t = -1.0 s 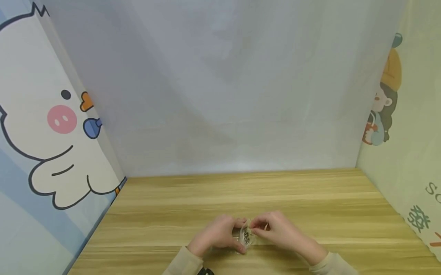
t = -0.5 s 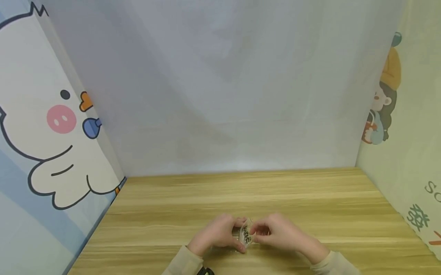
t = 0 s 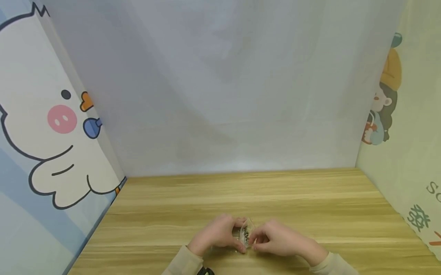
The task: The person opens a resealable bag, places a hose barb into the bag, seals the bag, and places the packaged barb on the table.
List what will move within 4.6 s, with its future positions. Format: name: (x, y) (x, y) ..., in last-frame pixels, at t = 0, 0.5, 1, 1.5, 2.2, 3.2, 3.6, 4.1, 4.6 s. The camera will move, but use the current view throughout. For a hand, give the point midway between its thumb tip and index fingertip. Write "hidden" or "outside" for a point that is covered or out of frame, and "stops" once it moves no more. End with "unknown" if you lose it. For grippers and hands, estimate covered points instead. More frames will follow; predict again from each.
clear resealable bag with small metal parts: (244, 236) (243, 237) (242, 237) (239, 242) (246, 244) (253, 219) (256, 206) stops
left hand: (244, 232) (243, 233) (241, 231) (237, 220) (244, 213) (239, 195) (238, 190) stops
right hand: (247, 241) (245, 243) (246, 242) (251, 237) (257, 219) (263, 199) (266, 191) stops

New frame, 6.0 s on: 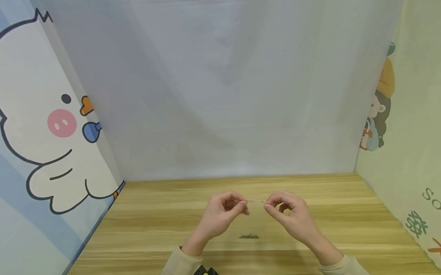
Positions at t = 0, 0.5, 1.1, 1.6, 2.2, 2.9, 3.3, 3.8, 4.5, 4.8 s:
clear resealable bag with small metal parts: (253, 222) (254, 222) (255, 227) (254, 232) (254, 233) (255, 233) (256, 235) stops
left hand: (244, 200) (246, 203) (250, 207) (251, 214) (250, 216) (246, 213) (248, 215) (246, 211) (236, 212) (237, 213)
right hand: (260, 202) (258, 205) (256, 210) (253, 215) (253, 217) (258, 215) (258, 218) (259, 217) (262, 221) (266, 222)

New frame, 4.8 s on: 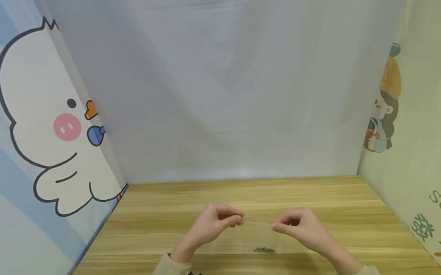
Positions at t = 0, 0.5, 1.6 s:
clear resealable bag with small metal parts: (260, 236) (262, 231) (258, 226)
left hand: (240, 212) (244, 216) (242, 221)
right hand: (268, 221) (270, 213) (266, 223)

